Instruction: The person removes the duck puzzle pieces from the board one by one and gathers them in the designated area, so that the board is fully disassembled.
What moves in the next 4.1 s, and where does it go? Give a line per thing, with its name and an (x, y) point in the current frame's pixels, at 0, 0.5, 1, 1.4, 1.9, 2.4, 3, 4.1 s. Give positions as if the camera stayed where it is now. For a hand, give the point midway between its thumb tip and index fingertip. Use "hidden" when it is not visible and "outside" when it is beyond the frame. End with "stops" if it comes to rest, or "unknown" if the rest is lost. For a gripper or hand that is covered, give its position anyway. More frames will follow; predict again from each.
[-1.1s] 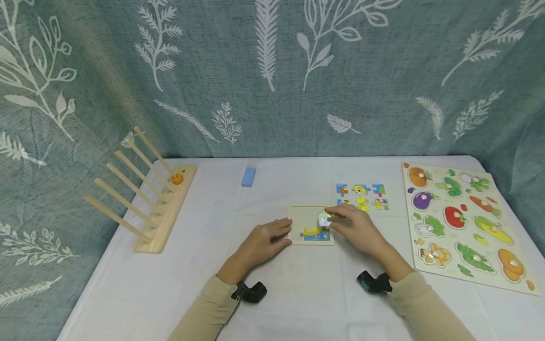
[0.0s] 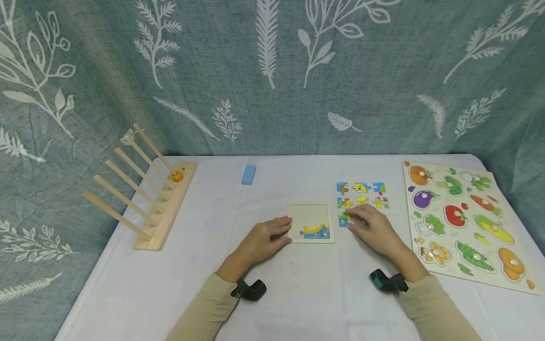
yellow and blue edge puzzle piece: (310, 232) (310, 232) (310, 232) (310, 232) (310, 232) (311, 232) (312, 229) (366, 220)
right hand: (334, 217) (328, 218) (306, 223) (295, 229) (295, 232) (296, 231) (299, 224) (351, 218)

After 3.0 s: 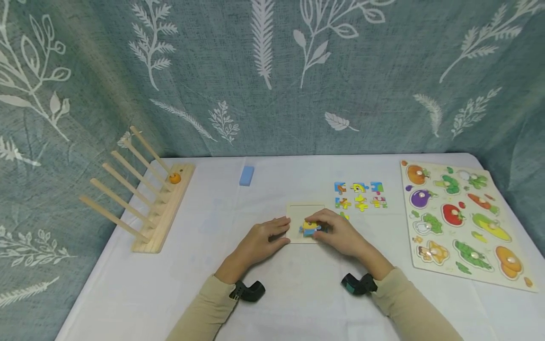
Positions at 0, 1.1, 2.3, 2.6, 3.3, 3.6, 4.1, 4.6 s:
yellow and blue edge puzzle piece: (310, 229) (364, 220) stops
blue and yellow corner puzzle piece: (321, 233) (321, 233) (321, 233) (321, 233) (322, 232) (322, 231) (324, 229) (367, 217)
right hand: (298, 225) (349, 218) (336, 218) (316, 223) (307, 229) (308, 230) (311, 225) (351, 214)

